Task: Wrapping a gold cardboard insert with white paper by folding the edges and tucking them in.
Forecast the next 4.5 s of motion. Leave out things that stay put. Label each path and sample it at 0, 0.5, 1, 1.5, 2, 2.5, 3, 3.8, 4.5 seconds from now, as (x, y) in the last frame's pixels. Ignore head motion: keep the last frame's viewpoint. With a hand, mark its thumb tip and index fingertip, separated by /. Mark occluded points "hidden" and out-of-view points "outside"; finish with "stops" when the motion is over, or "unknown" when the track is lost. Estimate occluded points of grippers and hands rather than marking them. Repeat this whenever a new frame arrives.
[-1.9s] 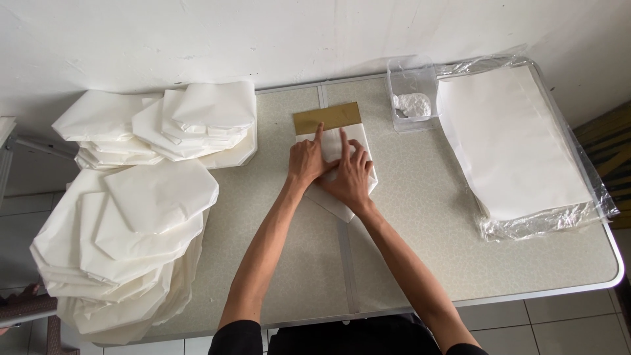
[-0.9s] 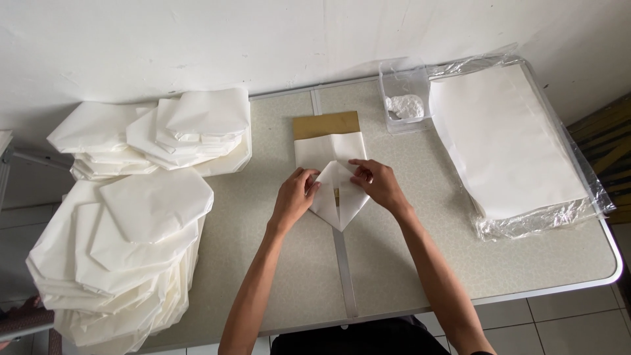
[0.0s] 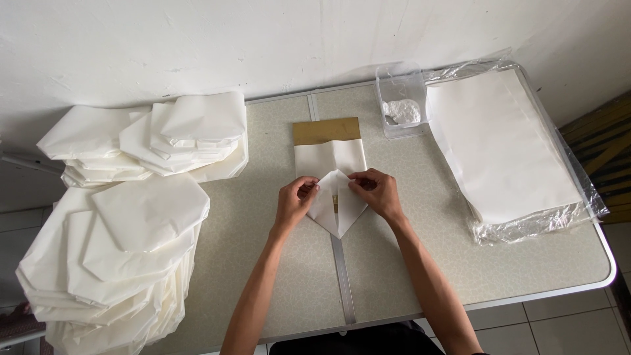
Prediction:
folded white paper wrapper: (332, 183) (331, 181) (331, 181) (330, 177) (329, 163) (330, 162) (329, 166) (334, 168) (336, 166)
left hand: (319, 187)/(318, 183) (320, 192)/(322, 187) (326, 197)/(323, 194) (341, 219)/(337, 212) (341, 220)/(337, 211) (338, 215)/(336, 212) (338, 197)/(336, 196) (342, 194)/(321, 171) (334, 192)/(330, 185)
right hand: (349, 187)/(350, 177) (352, 188)/(350, 186) (350, 195)/(350, 191) (338, 197)/(334, 187) (334, 180)/(334, 177) (334, 188)/(333, 179) (341, 190)/(338, 189) (343, 189)/(343, 185) (339, 195)/(347, 180)

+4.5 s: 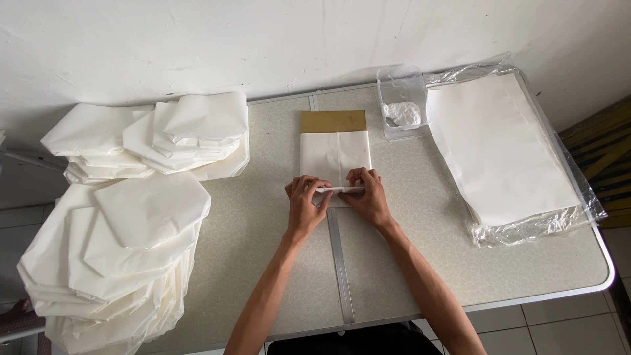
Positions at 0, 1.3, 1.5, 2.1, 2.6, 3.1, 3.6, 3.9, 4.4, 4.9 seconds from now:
gold cardboard insert: (333, 121) (318, 113) (314, 99) (319, 87) (285, 155) (274, 152) (274, 153) stops
folded white paper wrapper: (336, 167) (327, 164) (321, 158) (330, 148) (340, 180) (335, 171) stops
left hand: (334, 192)/(330, 186) (315, 182)/(296, 174) (303, 182)/(291, 174) (296, 180)/(304, 169) (281, 193)/(286, 177) (281, 186)/(279, 178) (273, 181)/(276, 171) (271, 183)/(275, 173) (268, 185)/(274, 175) (269, 186)/(275, 178)
right hand: (339, 196)/(348, 181) (347, 186)/(362, 176) (350, 185)/(359, 164) (360, 180)/(362, 161) (389, 168)/(384, 153) (378, 169)/(375, 153) (374, 171)/(374, 155) (371, 170)/(368, 157) (370, 171)/(368, 158) (373, 173)/(370, 162)

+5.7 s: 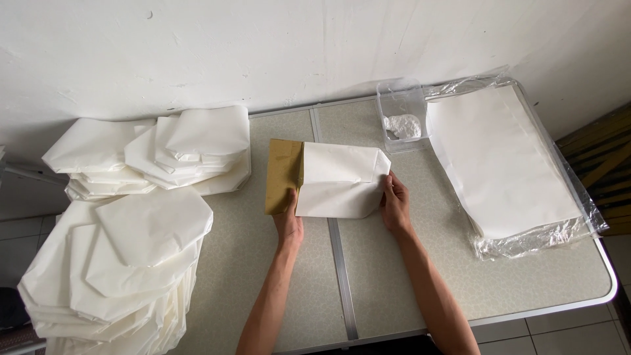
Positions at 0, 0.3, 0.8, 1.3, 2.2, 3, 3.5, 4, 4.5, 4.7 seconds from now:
gold cardboard insert: (284, 176) (287, 174) (290, 175) (285, 178) (322, 183) (338, 191) (338, 187) (334, 188) (331, 214) (331, 213)
folded white paper wrapper: (342, 179) (344, 178) (348, 179) (346, 182) (414, 155) (196, 130) (204, 126) stops
left hand: (296, 189)/(284, 185) (302, 190)/(286, 181) (315, 205)/(298, 190) (280, 191)/(280, 185) (283, 188)/(293, 179) (287, 186)/(290, 176) (290, 186)/(288, 174) (307, 188)/(306, 178) (301, 182)/(300, 186) (302, 182)/(300, 186)
right hand: (389, 175)/(380, 165) (392, 174)/(383, 165) (397, 174)/(388, 163) (393, 180)/(384, 171) (471, 153)/(469, 144) (182, 161)/(171, 155) (211, 173)/(194, 150) (355, 156)/(348, 147) (436, 161)/(450, 142) (454, 158)/(454, 148)

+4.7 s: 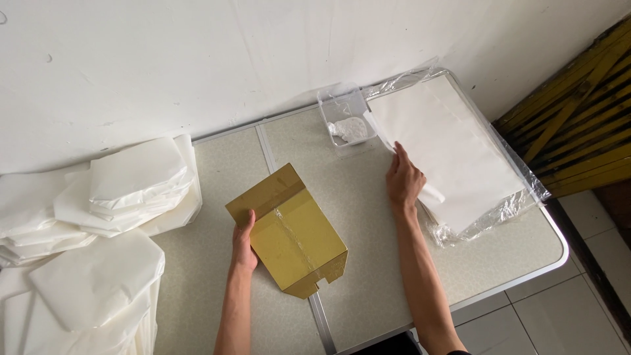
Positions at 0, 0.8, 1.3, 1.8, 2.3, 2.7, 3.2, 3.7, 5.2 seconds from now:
gold cardboard insert: (290, 233) (266, 244) (276, 253) (271, 232) (286, 209) (281, 218) (269, 220) stops
white paper sheet: (447, 154) (434, 172) (330, 193) (351, 198) (302, 240) (309, 240) (306, 236) (307, 234) (306, 231)
left hand: (252, 209)/(253, 211) (243, 209)/(248, 205) (248, 215)/(252, 212) (249, 206)/(263, 199) (281, 219)/(268, 219) (267, 217)/(257, 207) (263, 216)/(245, 206) (269, 219)/(249, 204) (274, 220)/(253, 201)
right hand: (398, 153)/(395, 143) (386, 155)/(384, 153) (296, 234)/(295, 237) (312, 204)/(308, 179) (323, 186)/(325, 167) (324, 190)/(325, 176) (317, 198)/(317, 176) (318, 198)/(317, 175) (321, 193)/(343, 160)

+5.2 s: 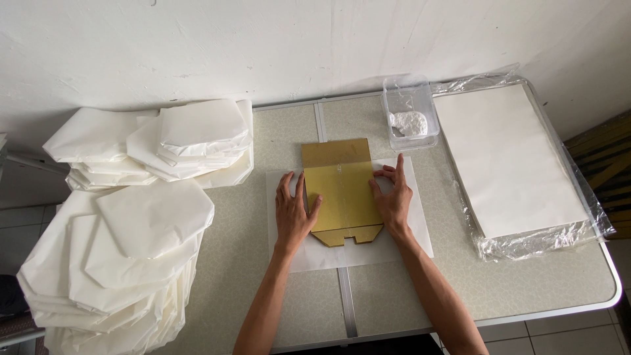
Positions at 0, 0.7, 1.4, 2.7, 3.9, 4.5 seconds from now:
white paper sheet: (349, 215) (349, 217) (344, 216) (330, 213) stops
left hand: (321, 197)/(303, 175) (325, 199)/(303, 175) (320, 196)/(303, 177) (311, 216)/(305, 174) (332, 214)/(307, 183) (349, 182)/(360, 165)
right hand: (371, 182)/(402, 153) (398, 182)/(413, 173) (392, 181)/(393, 162) (346, 185)/(346, 163) (343, 190)/(344, 165) (344, 191)/(344, 167)

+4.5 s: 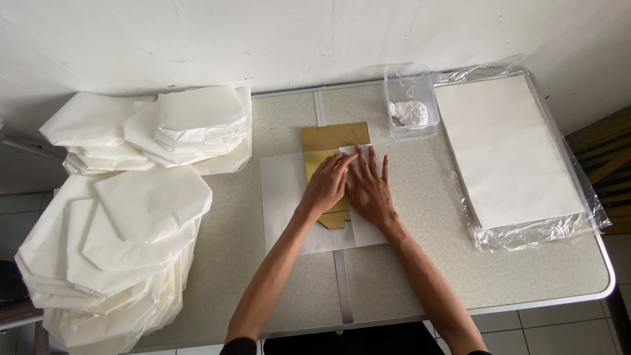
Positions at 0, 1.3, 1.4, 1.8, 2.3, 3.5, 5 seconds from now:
left hand: (347, 171)/(358, 154) (360, 158)/(362, 154) (358, 159)/(364, 151) (362, 158)/(362, 153) (360, 159)/(362, 149) (361, 201)/(338, 166) (353, 201)/(348, 185)
right hand: (342, 181)/(343, 157) (378, 211)/(403, 172) (379, 184)/(395, 155) (367, 170)/(379, 148) (374, 223)/(375, 169) (370, 182)/(369, 169) (397, 157)/(385, 149)

